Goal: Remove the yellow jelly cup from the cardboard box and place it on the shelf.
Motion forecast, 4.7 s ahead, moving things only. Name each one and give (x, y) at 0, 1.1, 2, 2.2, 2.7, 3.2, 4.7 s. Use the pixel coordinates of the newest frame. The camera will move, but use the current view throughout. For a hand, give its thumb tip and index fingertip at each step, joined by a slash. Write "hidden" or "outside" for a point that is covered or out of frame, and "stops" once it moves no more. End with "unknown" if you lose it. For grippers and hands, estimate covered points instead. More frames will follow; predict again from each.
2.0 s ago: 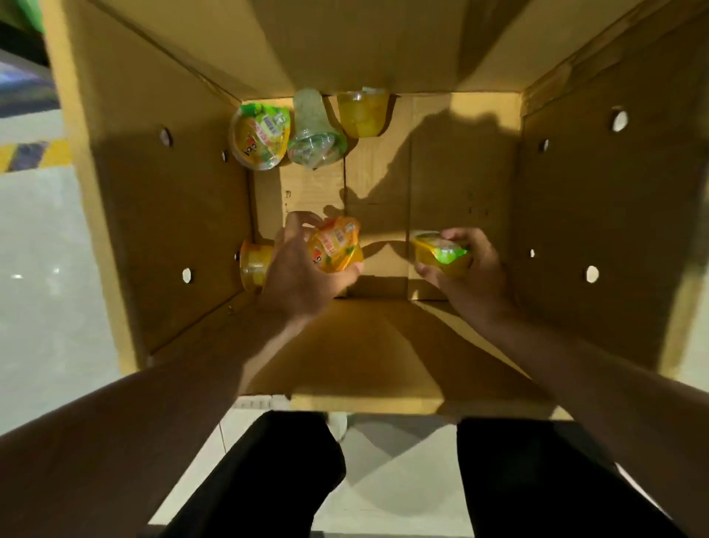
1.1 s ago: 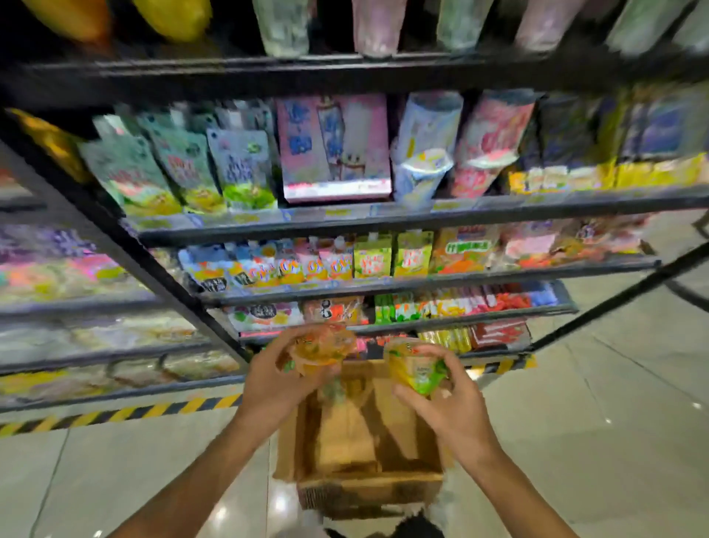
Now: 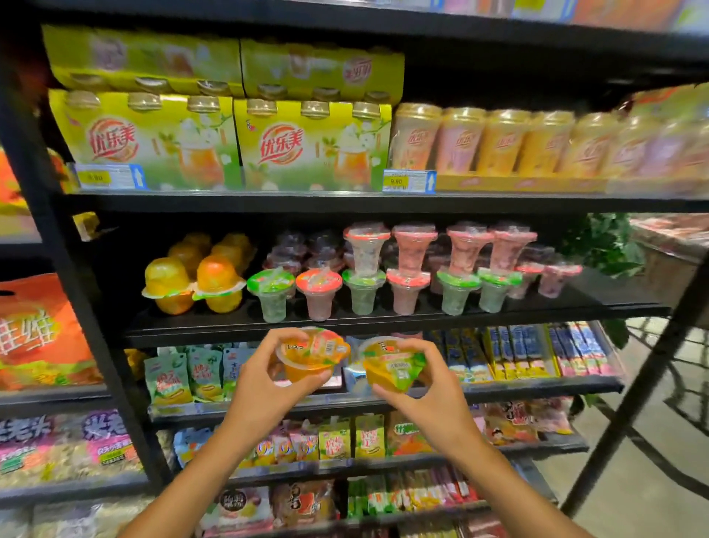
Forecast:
orange jelly cup: (311, 354) outside (659, 258) (644, 255) (652, 246) (637, 244) hidden
yellow jelly cup with green label: (391, 364) outside outside (704, 250) (690, 245) (675, 240) hidden
left hand: (326, 377)/(308, 343) (636, 307)/(617, 285) (601, 279)/(582, 269) (590, 275)/(577, 279) (605, 285)/(585, 270) (595, 283)/(576, 281) outside
right hand: (374, 389)/(395, 349) (642, 296)/(659, 276) (617, 282)/(627, 267) (609, 276)/(618, 263) (599, 282)/(602, 260) (592, 276)/(594, 253) outside

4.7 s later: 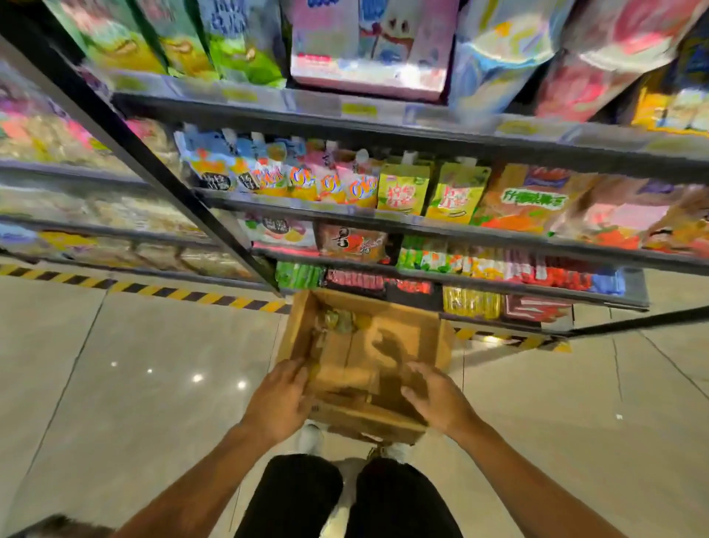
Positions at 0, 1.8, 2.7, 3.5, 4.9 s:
yellow jelly cup with green label: (329, 319) (327, 319) (353, 333) outside outside
yellow jelly cup with green label: (361, 322) (370, 347) (429, 354) outside hidden
left hand: (312, 404)/(308, 375) (334, 331)/(326, 319) (358, 352)/(358, 326) unknown
right hand: (401, 389)/(403, 364) (365, 351)/(372, 342) (414, 378)/(430, 358) unknown

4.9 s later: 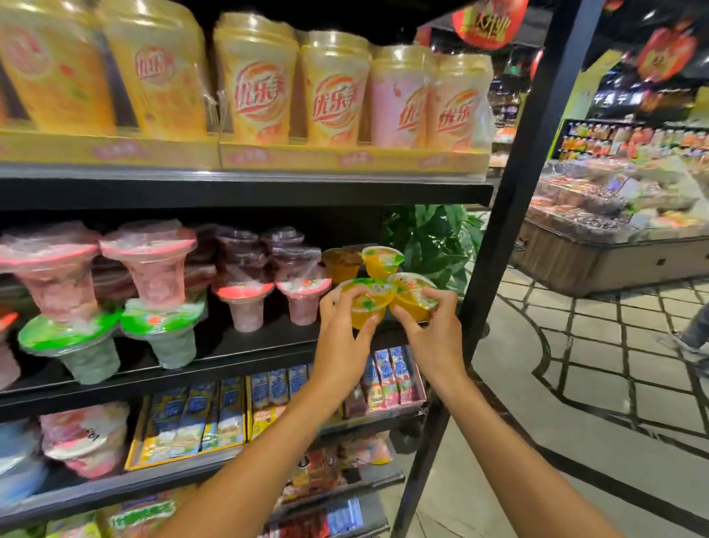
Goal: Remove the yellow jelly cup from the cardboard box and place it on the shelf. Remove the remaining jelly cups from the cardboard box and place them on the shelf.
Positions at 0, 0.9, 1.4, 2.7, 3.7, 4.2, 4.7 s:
yellow jelly cup with green label: (364, 302) (358, 287) (367, 287) hidden hidden hidden hidden
yellow jelly cup with green label: (414, 296) (402, 284) (410, 281) hidden hidden hidden hidden
left hand: (375, 316)/(370, 288) (382, 318)/(370, 280) (389, 326)/(375, 279) outside outside outside outside
right hand: (398, 306)/(424, 293) (387, 314)/(401, 280) (390, 318)/(394, 280) outside outside outside outside

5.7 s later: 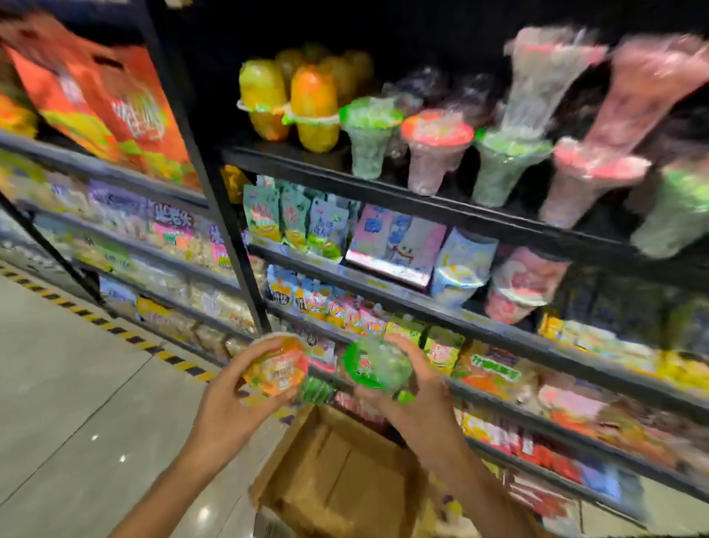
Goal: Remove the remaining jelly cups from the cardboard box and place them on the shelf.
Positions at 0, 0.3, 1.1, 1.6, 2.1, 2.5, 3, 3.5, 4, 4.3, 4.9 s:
orange jelly cup: (277, 367) (366, 323) (250, 97) (226, 68) (251, 89) (282, 137) (547, 324) outside outside outside outside
tall green jelly cup: (378, 365) (482, 319) (381, 83) (364, 63) (364, 66) stops
left hand: (296, 398)/(285, 346) (379, 361)/(370, 300) (273, 135)/(270, 73) (244, 105)/(242, 46) (265, 120)/(268, 67) (292, 169)/(298, 118) (552, 364)/(575, 291) unknown
right hand: (359, 397)/(381, 342) (454, 360)/(490, 293) (347, 104)/(396, 30) (330, 56)/(377, 20) (343, 69)/(405, 4) (356, 116)/(399, 47) (536, 355)/(582, 291) outside outside outside outside

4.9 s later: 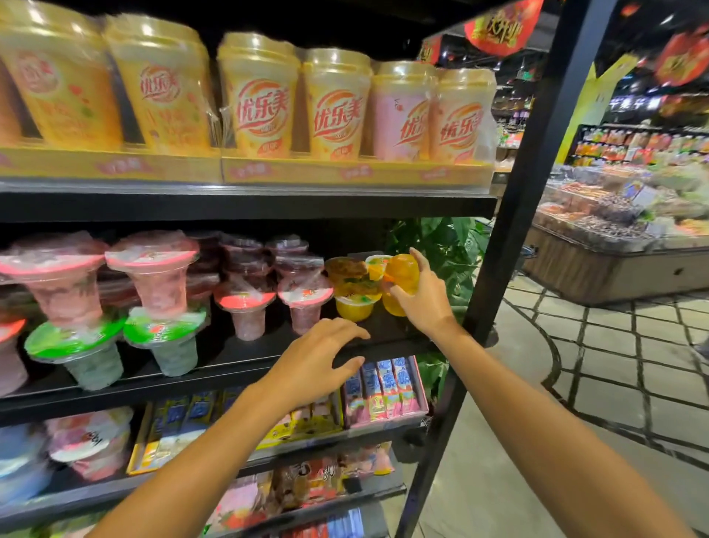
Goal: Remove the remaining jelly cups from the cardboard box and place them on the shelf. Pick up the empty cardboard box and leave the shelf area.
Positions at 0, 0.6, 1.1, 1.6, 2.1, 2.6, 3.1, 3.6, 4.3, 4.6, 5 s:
left hand: (364, 355)/(370, 330) (371, 348)/(368, 315) (359, 357)/(368, 323) outside/(165, 503) outside outside outside outside outside outside outside
right hand: (388, 286)/(413, 250) (390, 287)/(419, 251) (389, 312)/(403, 270) (265, 514)/(266, 445) outside outside outside outside outside outside outside

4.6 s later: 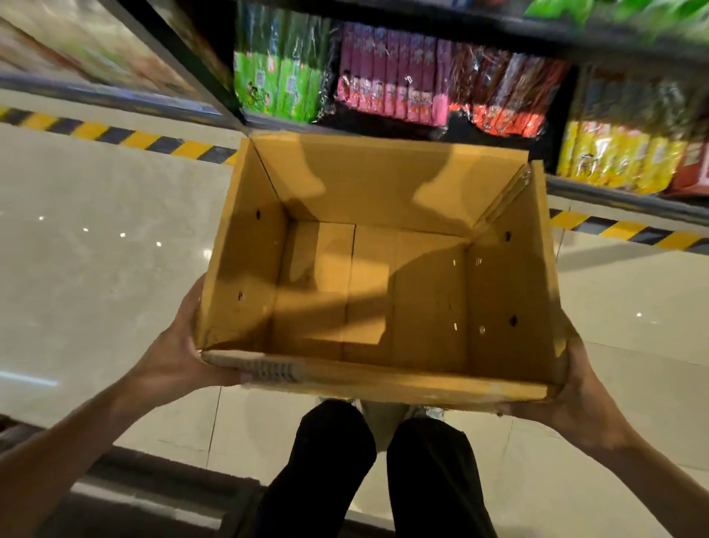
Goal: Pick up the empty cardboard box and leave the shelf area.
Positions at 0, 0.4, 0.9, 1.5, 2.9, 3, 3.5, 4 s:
open cardboard box: (382, 272) (380, 279) (376, 287) outside hidden hidden hidden hidden
left hand: (249, 381)/(230, 273) (255, 371)/(225, 289) (251, 400)/(212, 309) outside unknown
right hand: (505, 423)/(544, 315) (517, 384)/(549, 278) (524, 389)/(550, 272) outside/(146, 265) unknown

